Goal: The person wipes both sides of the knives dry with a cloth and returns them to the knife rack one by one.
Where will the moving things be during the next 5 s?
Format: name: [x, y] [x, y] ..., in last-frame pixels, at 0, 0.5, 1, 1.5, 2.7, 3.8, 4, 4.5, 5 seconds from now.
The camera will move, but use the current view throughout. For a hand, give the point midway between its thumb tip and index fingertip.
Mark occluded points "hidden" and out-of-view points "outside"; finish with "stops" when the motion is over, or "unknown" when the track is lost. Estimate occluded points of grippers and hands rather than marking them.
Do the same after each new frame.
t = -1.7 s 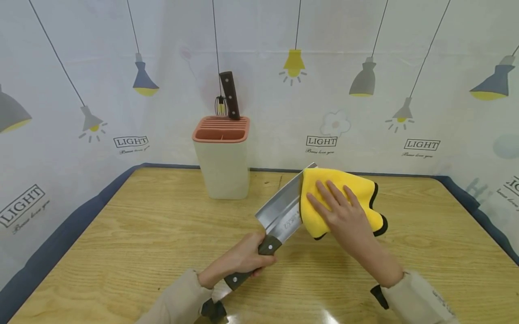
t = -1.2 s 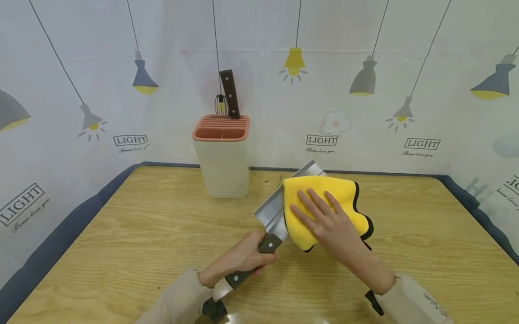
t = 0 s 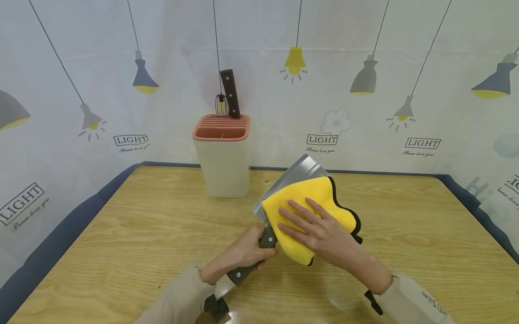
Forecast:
yellow cloth with black trim: [309, 216] [320, 209] [335, 202] [348, 196] [332, 206] [306, 218] [305, 218] [312, 215] [325, 208]
right hand: [291, 224] [302, 212] [316, 200] [328, 193] [309, 202] [286, 226] [286, 226] [293, 221] [306, 207]

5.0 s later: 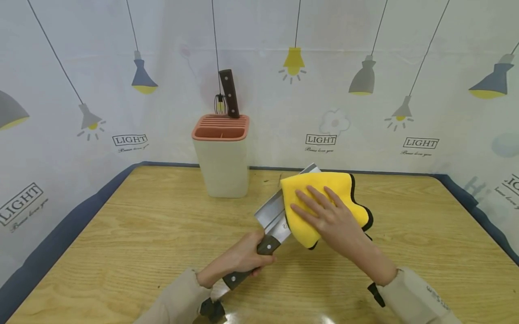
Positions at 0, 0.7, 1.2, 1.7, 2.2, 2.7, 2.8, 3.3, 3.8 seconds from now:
yellow cloth with black trim: [324, 208] [342, 198] [349, 195] [349, 196] [330, 206] [310, 218] [307, 219] [297, 223] [302, 218]
right hand: [305, 207] [320, 196] [327, 191] [324, 192] [307, 204] [289, 219] [286, 222] [279, 232] [284, 226]

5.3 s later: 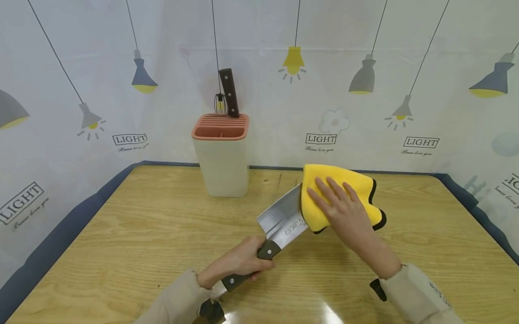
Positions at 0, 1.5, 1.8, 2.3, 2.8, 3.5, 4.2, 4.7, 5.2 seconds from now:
yellow cloth with black trim: [341, 199] [302, 219] [301, 220] [306, 215] [316, 208] [333, 201] [345, 196] [345, 199] [332, 207]
right hand: [318, 197] [284, 228] [284, 230] [289, 224] [300, 213] [315, 200] [325, 199] [323, 197] [311, 206]

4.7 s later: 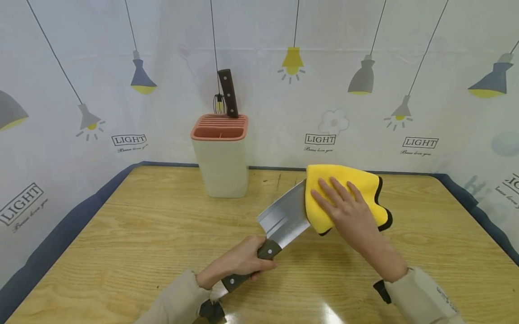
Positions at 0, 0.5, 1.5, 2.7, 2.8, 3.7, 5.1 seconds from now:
yellow cloth with black trim: [345, 199] [331, 208] [305, 220] [324, 209] [328, 207] [350, 198] [318, 218]
right hand: [322, 197] [310, 207] [286, 228] [306, 210] [309, 208] [329, 198] [297, 217]

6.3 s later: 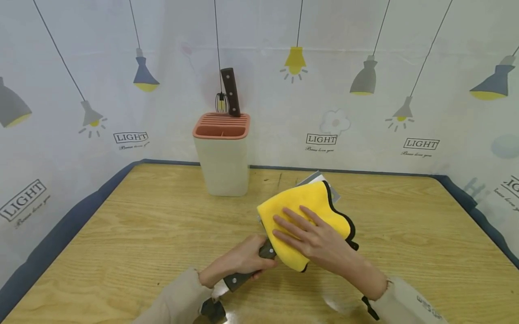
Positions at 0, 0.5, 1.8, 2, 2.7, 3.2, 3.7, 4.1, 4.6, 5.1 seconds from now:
yellow cloth with black trim: [305, 222] [302, 222] [340, 200] [343, 199] [337, 206] [322, 217] [308, 227] [306, 227] [304, 224] [315, 218]
right hand: [285, 230] [284, 230] [320, 199] [323, 197] [315, 202] [301, 215] [289, 230] [286, 233] [286, 231] [297, 223]

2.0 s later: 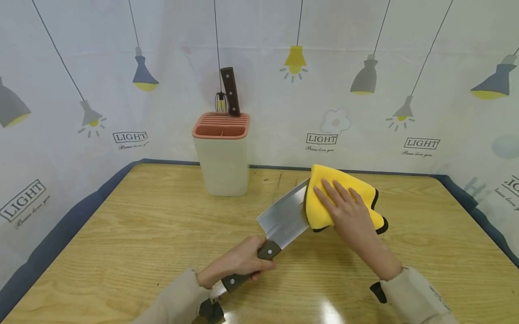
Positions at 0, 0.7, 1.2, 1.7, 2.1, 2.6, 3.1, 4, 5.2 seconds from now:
yellow cloth with black trim: [343, 199] [338, 206] [323, 217] [309, 227] [306, 227] [304, 224] [315, 218] [342, 203] [330, 217]
right hand: [323, 197] [315, 202] [301, 215] [289, 230] [286, 233] [286, 232] [297, 223] [321, 203] [308, 213]

